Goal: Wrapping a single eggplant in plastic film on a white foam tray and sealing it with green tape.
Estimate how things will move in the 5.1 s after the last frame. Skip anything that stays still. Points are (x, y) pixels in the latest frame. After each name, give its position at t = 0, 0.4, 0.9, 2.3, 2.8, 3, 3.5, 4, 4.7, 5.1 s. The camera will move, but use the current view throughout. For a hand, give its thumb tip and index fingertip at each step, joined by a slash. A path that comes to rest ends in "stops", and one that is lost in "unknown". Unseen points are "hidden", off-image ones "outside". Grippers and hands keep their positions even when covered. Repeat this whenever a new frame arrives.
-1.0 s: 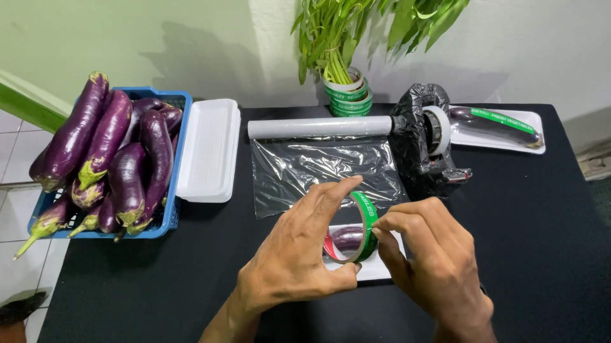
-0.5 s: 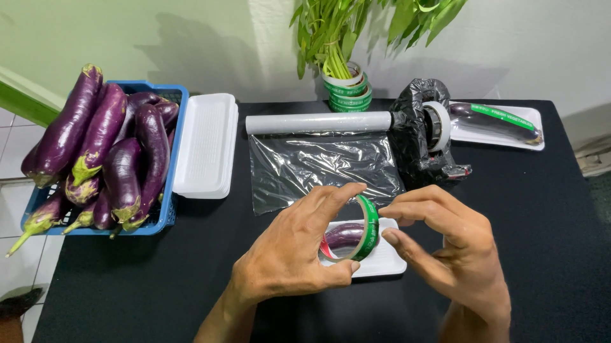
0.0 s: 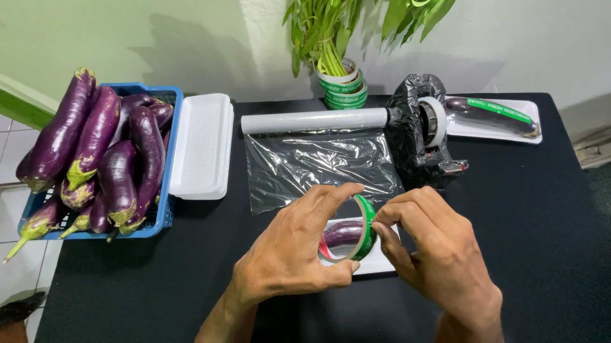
green printed tape roll: (347, 230) (344, 229) (347, 236) (358, 241) (335, 249) (332, 256) (338, 288) (339, 283) (349, 321) outside
left hand: (351, 268)/(364, 188) (346, 263)/(361, 196) (348, 269)/(363, 198) (359, 285)/(382, 207) (337, 280)/(355, 219) (335, 286)/(344, 230) (337, 323)/(351, 256) (344, 311)/(340, 256) outside/(357, 290) outside/(383, 299)
right hand: (377, 221)/(383, 223) (379, 210)/(372, 227) (379, 211)/(382, 237) (398, 219)/(404, 228) (416, 225)/(427, 238) (421, 241)/(430, 247) (409, 234)/(418, 238) (410, 254)/(430, 256) (385, 228)/(402, 227) (363, 236)/(371, 233)

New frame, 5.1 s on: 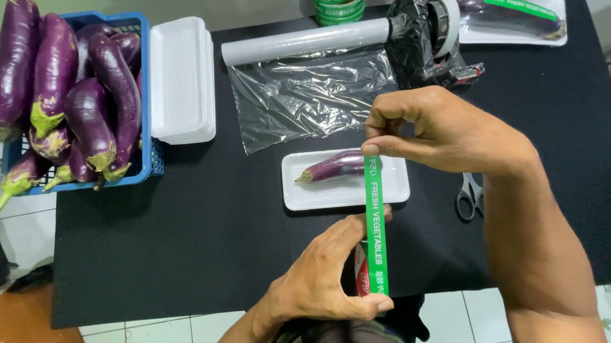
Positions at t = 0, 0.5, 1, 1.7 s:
green printed tape roll: (370, 269) (375, 270) (370, 269) (348, 227)
left hand: (389, 304)/(391, 216) (377, 304)/(404, 206) (369, 298)/(410, 223) (368, 253)/(362, 151)
right hand: (367, 152)/(375, 148) (360, 174)/(381, 176) (351, 144)/(364, 157) (473, 215)/(480, 190)

